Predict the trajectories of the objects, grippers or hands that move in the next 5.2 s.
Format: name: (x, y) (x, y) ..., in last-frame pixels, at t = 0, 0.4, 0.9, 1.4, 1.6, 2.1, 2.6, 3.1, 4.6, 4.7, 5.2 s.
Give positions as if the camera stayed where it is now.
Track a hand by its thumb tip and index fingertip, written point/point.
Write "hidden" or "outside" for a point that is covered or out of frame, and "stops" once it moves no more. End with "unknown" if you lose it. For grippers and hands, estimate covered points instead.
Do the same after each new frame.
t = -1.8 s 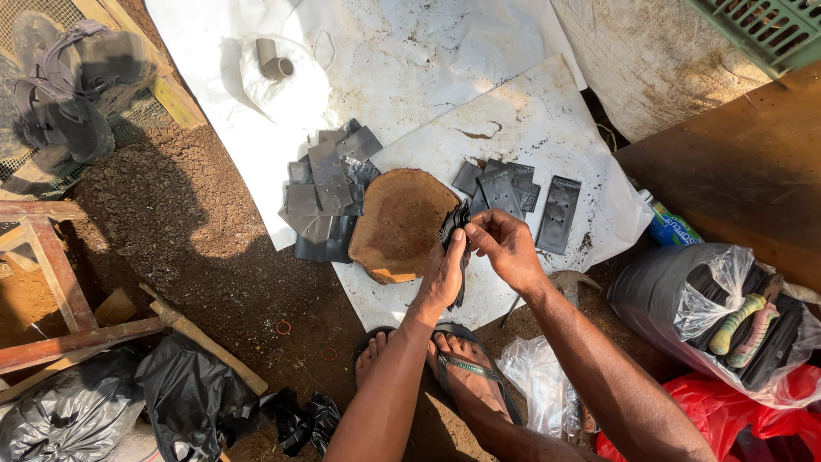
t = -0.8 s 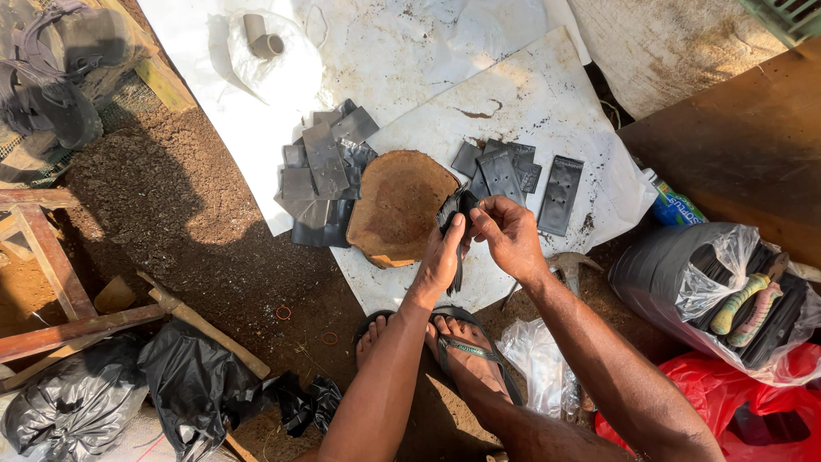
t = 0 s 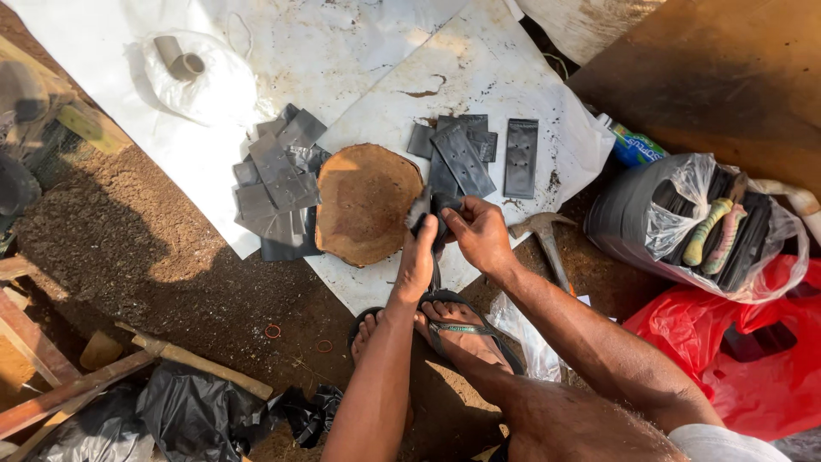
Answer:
stack of black plastic bags: (437, 231) (426, 229) (421, 219) (434, 215) (431, 219) (430, 242) (374, 222) (371, 220) (450, 210) (440, 205) (445, 204)
folded black plastic bag bundle: hidden (465, 240) (526, 160) stops
left hand: (430, 222)/(442, 221) (432, 226)/(450, 215) (422, 204)/(443, 194) (435, 207)/(445, 210) (449, 216)/(450, 228) (437, 271)/(435, 256) (354, 235)/(350, 220) (349, 235)/(337, 212) (460, 242)/(466, 222) (456, 231)/(450, 213) (446, 216)/(440, 189)
right hand: (444, 213)/(446, 219) (479, 215)/(476, 216) (569, 167)/(574, 164) (456, 207)/(449, 164) (453, 196)/(429, 178) (443, 238)/(410, 207) (403, 221)/(398, 213) (412, 216)/(394, 202) (466, 196)/(456, 185) (472, 187)/(474, 176) (456, 203)/(456, 205)

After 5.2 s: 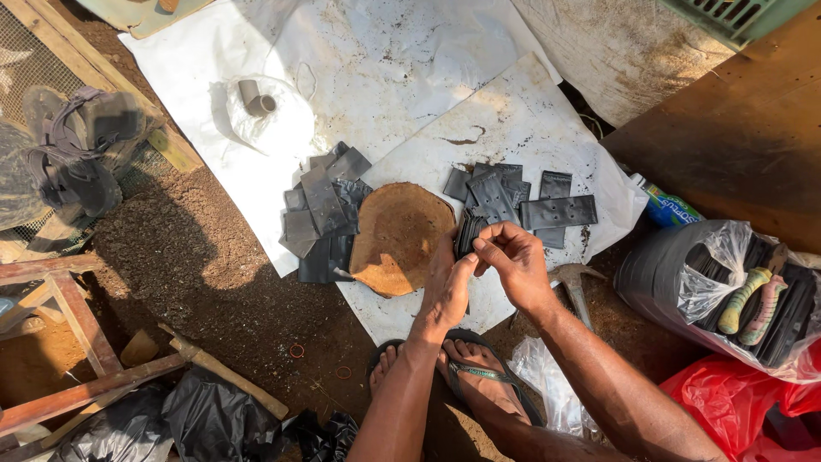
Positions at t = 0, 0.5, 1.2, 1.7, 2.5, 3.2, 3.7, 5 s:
stack of black plastic bags: (468, 244) (462, 243) (455, 241) (453, 239) (453, 240) (452, 240) (453, 238) (444, 240)
left hand: (467, 255)/(465, 229) (459, 252)/(466, 235) (448, 244)/(464, 241) (446, 244)/(461, 253) (443, 242)/(464, 245) (444, 244)/(458, 238) (444, 244)/(457, 235) (443, 243)/(468, 229)
right hand: (479, 243)/(479, 245) (475, 242)/(474, 245) (475, 241)/(470, 234) (461, 250)/(467, 234) stops

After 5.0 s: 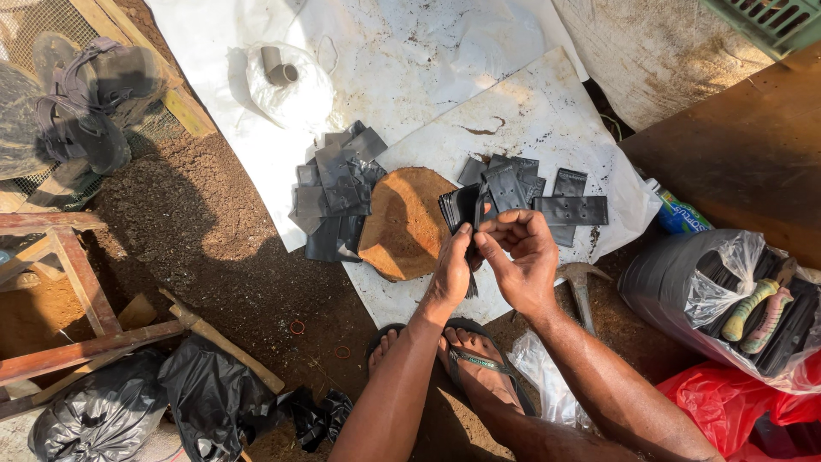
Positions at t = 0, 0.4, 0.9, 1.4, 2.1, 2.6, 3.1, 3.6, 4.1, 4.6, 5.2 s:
stack of black plastic bags: (466, 223) (476, 225) (461, 245) (466, 236) (478, 227) (478, 224) (480, 224) (479, 223) (480, 222) (480, 221) (490, 224)
folded black plastic bag bundle: hidden hidden (528, 247) (580, 214) stops
left hand: (464, 226)/(489, 215) (475, 244)/(486, 238) (455, 242)/(477, 221) (460, 226)/(477, 229) (476, 226)/(486, 218) (470, 227)/(484, 219) (471, 226)/(487, 218) (468, 230)/(481, 236) (478, 238)/(482, 221) (477, 235)/(486, 218) (487, 238)/(494, 227)
right hand: (483, 237)/(500, 220) (490, 232)/(496, 237) (549, 235)/(542, 233) (535, 228)/(537, 218) (488, 237)/(488, 234) (488, 235)/(488, 236) (489, 237)/(489, 237) (491, 236)/(491, 237) (492, 225)/(496, 237) (490, 229)/(497, 237) (490, 236)/(491, 243)

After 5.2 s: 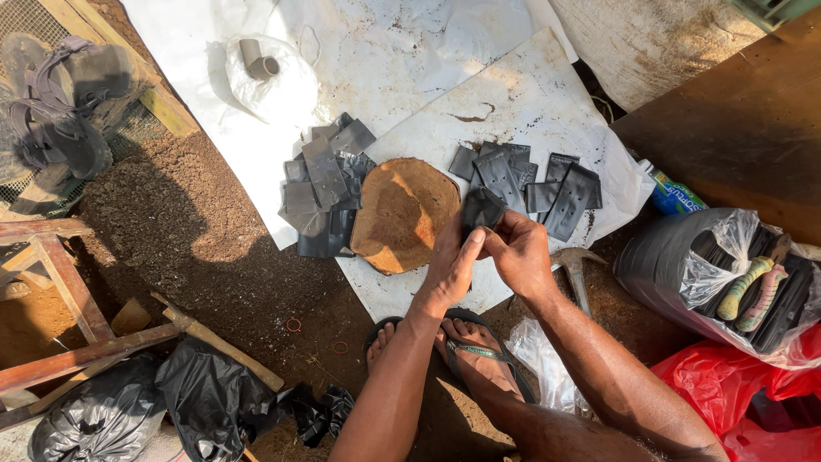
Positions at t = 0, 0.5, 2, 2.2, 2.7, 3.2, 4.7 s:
stack of black plastic bags: (480, 216) (436, 234) (466, 215) (467, 215) (467, 216) (467, 216) (410, 235)
folded black plastic bag bundle: hidden (489, 241) (507, 194) stops
left hand: (477, 230)/(483, 218) (434, 228)/(449, 213) (458, 224)/(465, 193) (458, 223)/(468, 194) (460, 224)/(472, 201) (462, 225)/(475, 210) (405, 224)/(430, 205)
right hand: (480, 228)/(482, 234) (508, 230)/(501, 224) (474, 223)/(476, 221) (475, 223)/(475, 221) (474, 222)/(475, 222) (474, 222)/(476, 223) (510, 231)/(508, 225)

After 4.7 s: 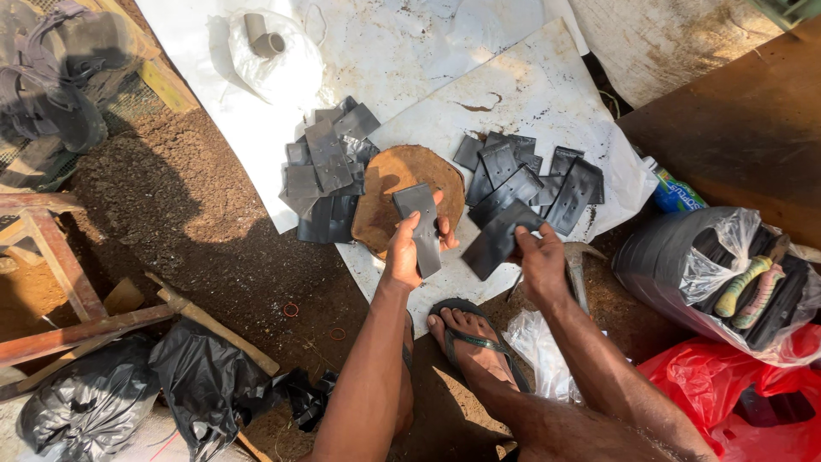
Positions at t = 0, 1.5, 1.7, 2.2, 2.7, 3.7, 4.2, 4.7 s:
folded black plastic bag bundle: (500, 239) (498, 210) stops
left hand: (416, 215)/(441, 197) (388, 244)/(386, 232) (388, 242)/(387, 232) (384, 245)/(386, 231) (384, 238)/(381, 224) (380, 238)/(370, 228) (427, 225)/(428, 217) (431, 228)/(433, 215)
right hand: (519, 227)/(518, 222) (449, 232)/(452, 203) (450, 243)/(454, 204) (447, 226)/(444, 206) (446, 220)/(448, 221) (442, 219)/(452, 211) (443, 222)/(465, 215) (524, 240)/(529, 247)

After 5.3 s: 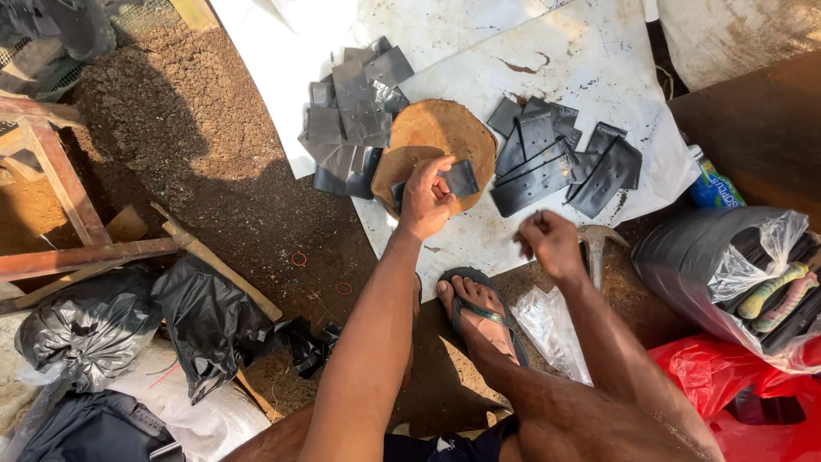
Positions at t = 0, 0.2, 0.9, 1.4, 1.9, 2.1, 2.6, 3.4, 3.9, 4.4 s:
thin metal nail punch: (529, 231) (496, 176) (462, 170) (457, 170) (451, 176) stops
claw hammer: (594, 259) (594, 259) (594, 259) (594, 259) (594, 259) (594, 259) (591, 259) (522, 189) (497, 173) (497, 193)
left hand: (452, 196)/(453, 160) (451, 188)/(447, 164) (448, 188)/(450, 170) (448, 187)/(451, 168) (453, 178)/(452, 169) stops
right hand: (524, 228)/(523, 232) (490, 178)/(489, 176) (468, 171)/(472, 168) (463, 174)/(467, 171) (460, 178)/(463, 174) (503, 181)/(503, 173) (584, 282)/(606, 284) (530, 217)/(540, 205) (513, 196)/(529, 200) (512, 210)/(522, 206)

